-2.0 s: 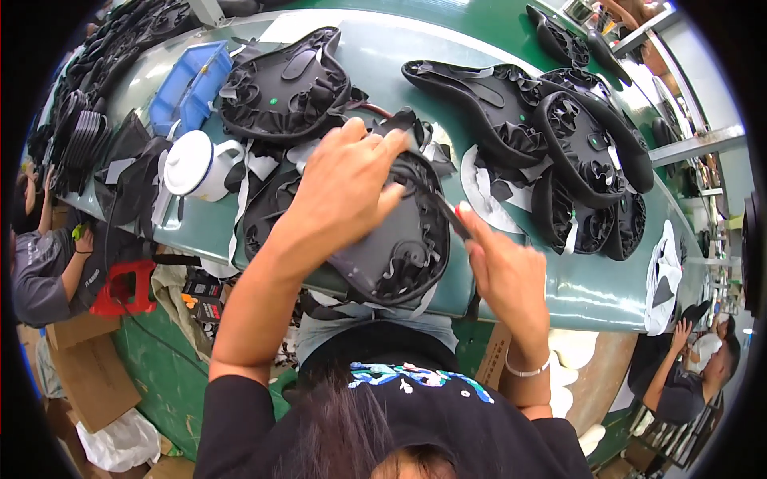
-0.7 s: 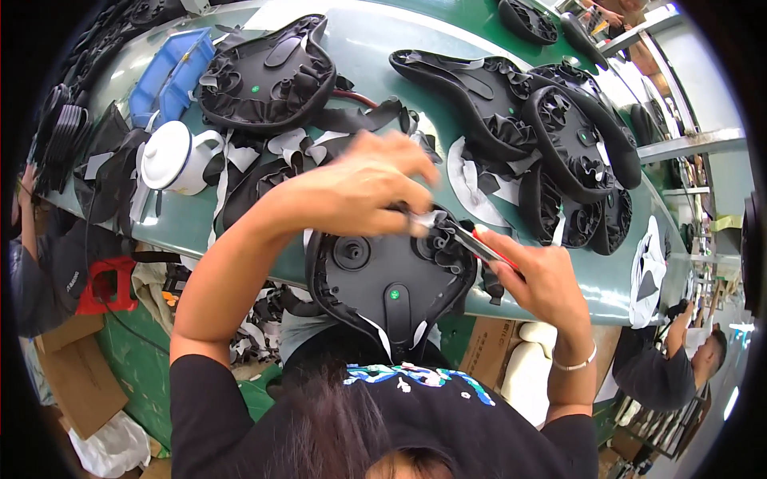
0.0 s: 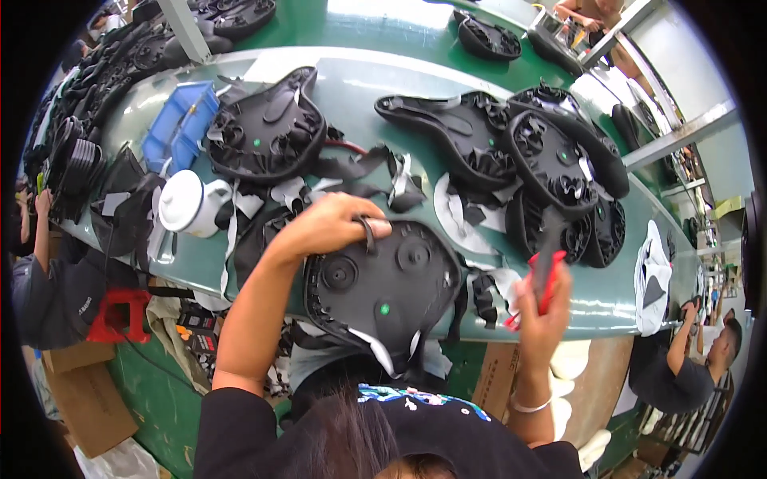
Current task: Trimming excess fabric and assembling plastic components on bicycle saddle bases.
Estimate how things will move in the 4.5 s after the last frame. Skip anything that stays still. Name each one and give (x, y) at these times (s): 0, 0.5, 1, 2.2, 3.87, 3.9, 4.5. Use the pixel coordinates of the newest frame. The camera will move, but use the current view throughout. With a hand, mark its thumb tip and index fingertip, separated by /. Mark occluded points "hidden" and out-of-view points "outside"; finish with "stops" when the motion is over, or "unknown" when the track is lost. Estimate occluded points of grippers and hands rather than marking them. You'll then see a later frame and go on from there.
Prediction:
red utility knife: (543, 273) (500, 46) (479, 51) (444, 311) (451, 289) (454, 275) (439, 296)
black bicycle saddle: (383, 291) (238, 20) stops
black bicycle saddle: (487, 38) (467, 27) (431, 27) (349, 258) (350, 270) (349, 270) (364, 288)
left hand: (377, 216)/(372, 209) (415, 225)/(428, 193) (394, 169)/(398, 166) (325, 213)/(325, 209) (412, 327)/(400, 327) (410, 324)/(398, 323) (342, 238)/(339, 229)
right hand: (521, 281)/(545, 255) (498, 41)/(504, 42) (471, 42)/(470, 48) (447, 324)/(456, 288) (475, 313)/(460, 277) (477, 307)/(461, 271) (451, 320)/(447, 283)

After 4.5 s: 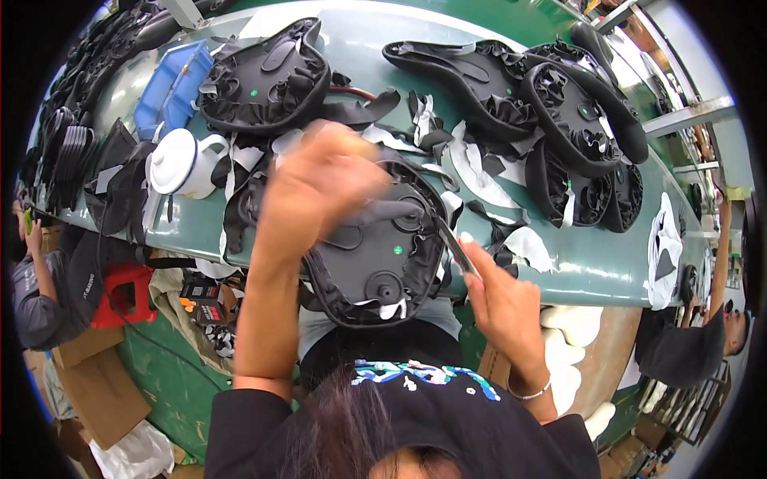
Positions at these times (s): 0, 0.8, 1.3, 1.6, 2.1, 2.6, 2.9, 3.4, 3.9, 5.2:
red utility knife: (459, 251) (447, 186) (494, 228) (488, 269) (492, 256) (526, 224) (602, 55) outside outside outside
black bicycle saddle: (374, 245) (412, 259) (411, 274) (408, 264) (409, 253) (398, 236) outside stops
smooth black bicycle saddle: hidden hidden hidden hidden hidden outside outside outside outside (380, 8)
black bicycle saddle: (591, 46) (591, 46) (591, 46) (591, 46) (591, 46) (591, 46) (591, 46) (591, 46) hidden outside
black fabric strip: (389, 211) (347, 232) (422, 197) (399, 126) (329, 189) (357, 176) (427, 107) hidden hidden hidden
left hand: (355, 184)/(351, 173) (290, 220)/(329, 251) (420, 212)/(416, 189) (344, 35)/(357, 77) (231, 137)/(236, 150) (370, 164)/(361, 153) (415, 110)/(411, 86) (450, 136)/(451, 125) (455, 152)/(457, 155) (455, 127)/(451, 120)
right hand: (471, 278)/(468, 237) (489, 191)/(452, 178) (513, 250)/(494, 213) (494, 297)/(497, 259) (492, 285)/(506, 240) (509, 233)/(534, 199) (575, 47)/(593, 32) outside outside outside

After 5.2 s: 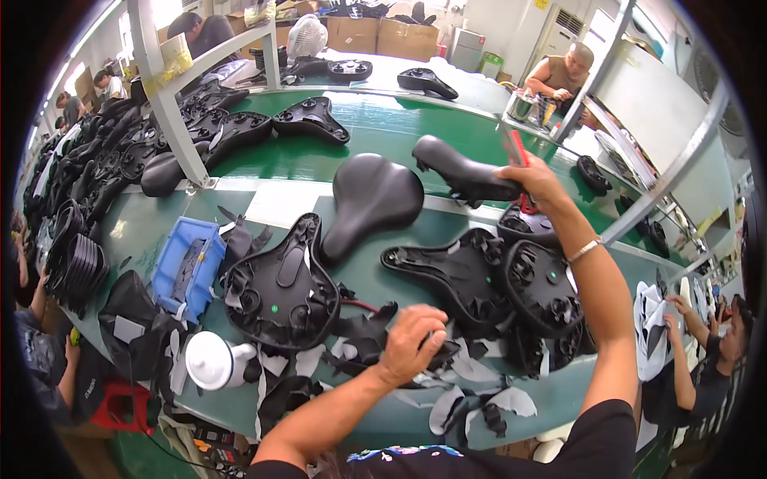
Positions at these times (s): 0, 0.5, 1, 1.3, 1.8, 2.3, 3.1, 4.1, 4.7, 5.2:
red utility knife: (518, 156) (588, 307) (462, 399) (459, 405) (488, 418) (538, 382) (455, 432) (469, 392) (463, 380) (461, 424)
black bicycle saddle: (465, 170) (462, 366) (396, 427) (396, 428) (395, 457) (384, 441) (392, 450) (390, 422) (405, 440) (401, 467)
black fabric strip: hidden hidden hidden hidden hidden hidden hidden (415, 396) (376, 407) (370, 428)
left hand: (441, 333)/(437, 327) (427, 341)/(402, 303) (380, 379)/(370, 360) (372, 379)/(364, 370) (360, 425)/(342, 402) (337, 412)/(314, 400) (390, 396)/(377, 390) (420, 384)/(412, 382) (334, 400)/(350, 390) (392, 425)/(369, 420)
right hand: (495, 176)/(500, 166) (569, 319)/(565, 295) (479, 405)/(468, 393) (471, 428)/(459, 405) (454, 442)/(481, 401) (514, 408)/(516, 363) (468, 455)/(464, 427) (466, 404)/(467, 374) (483, 387)/(459, 372) (491, 438)/(466, 421)

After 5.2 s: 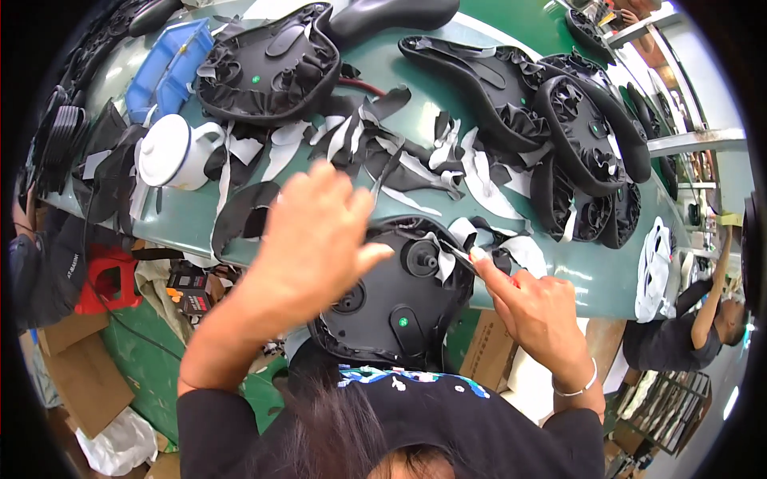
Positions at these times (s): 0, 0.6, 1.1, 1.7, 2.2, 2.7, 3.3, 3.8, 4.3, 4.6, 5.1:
red utility knife: (472, 262) (465, 235) (481, 314) (465, 272) (300, 225) (337, 215) (332, 225) (262, 221) (266, 212) (388, 77) outside
black bicycle saddle: (393, 293) (403, 295) (388, 289) outside stops
red-handled cutting pliers: (360, 84) (360, 84) (360, 84) (360, 84) (357, 91) (430, 169) (400, 205) (335, 191) (360, 34) (387, 65) (432, 124)
black fabric strip: (357, 225) (341, 262) (181, 135) hidden hidden hidden hidden hidden hidden hidden hidden
left hand: (388, 231)/(358, 216) (358, 232)/(328, 252) (180, 118)/(188, 100) (413, 182)/(405, 163) (305, 195)/(317, 198) (344, 228)/(354, 201) (340, 242)/(353, 225) (268, 220)/(289, 209) (269, 207)/(293, 203) (348, 51)/(395, 47) (423, 126)/(418, 119)
right hand: (503, 294)/(481, 258) (504, 263)/(470, 227) (477, 337)/(491, 297) (451, 290)/(456, 258) (365, 96)/(377, 75) (433, 207)/(438, 208) (404, 240)/(414, 224) (333, 223)/(346, 241) (346, 51)/(364, 41) (384, 117)/(389, 70) outside

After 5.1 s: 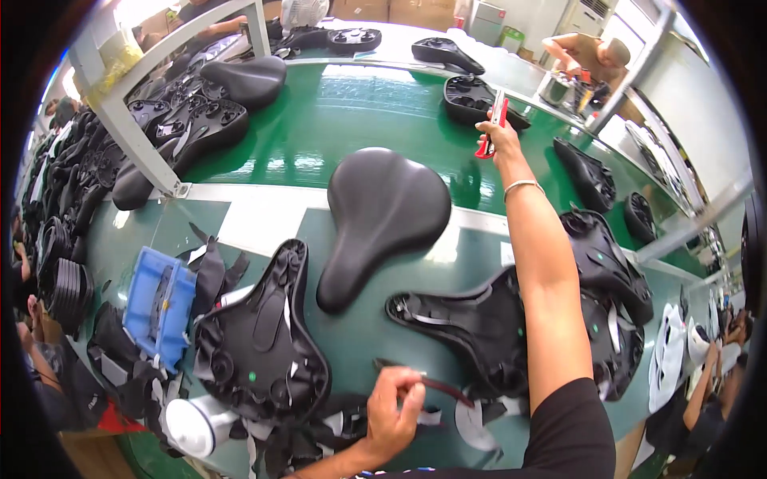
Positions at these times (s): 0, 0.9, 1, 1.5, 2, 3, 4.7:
red utility knife: (493, 126) (505, 435) (504, 436) (478, 449) (495, 474) (470, 474) outside
black bicycle saddle: (477, 102) (415, 444) (395, 457) (380, 465) outside outside (425, 475)
left hand: (421, 387)/(416, 378) (394, 428)/(401, 397) (379, 438)/(384, 407) (383, 443)/(377, 415) (342, 475)/(334, 445) outside outside
right hand: (474, 120)/(484, 114) (485, 453)/(495, 421) (485, 461)/(505, 420) (489, 458)/(471, 452) outside/(505, 468) outside/(476, 474) outside/(505, 477)

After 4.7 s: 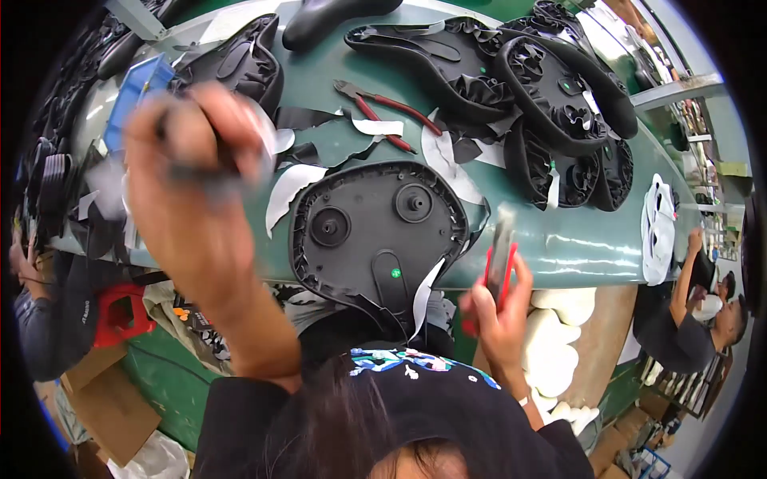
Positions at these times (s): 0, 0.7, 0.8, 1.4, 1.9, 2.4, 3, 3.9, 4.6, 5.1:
red utility knife: (500, 266) (493, 220) (481, 219) (448, 311) (456, 256) (597, 114) outside outside (453, 191) (446, 272)
black bicycle saddle: (381, 239) (381, 239) (381, 239) (340, 197) (334, 170) (364, 117) outside outside hidden hidden
black bicycle saddle: hidden outside outside outside outside outside outside outside (333, 192) (328, 220)
black fabric strip: (204, 162) (374, 354) hidden hidden hidden hidden hidden hidden hidden hidden
left hand: (178, 177)/(170, 167) (386, 348)/(390, 317) (416, 267)/(386, 259) (375, 222)/(370, 242) (296, 177)/(312, 204) (243, 43)/(290, 53) (372, 84)/(368, 89) (364, 74)/(367, 83) (328, 117)/(331, 122) (289, 171)/(284, 170)
right hand: (461, 295)/(484, 254) (479, 238)/(498, 199) (474, 242)/(494, 200) (452, 327)/(451, 282) (453, 270)/(469, 237) (563, 113)/(585, 98) outside outside (462, 214)/(451, 169) (442, 286)/(452, 242)

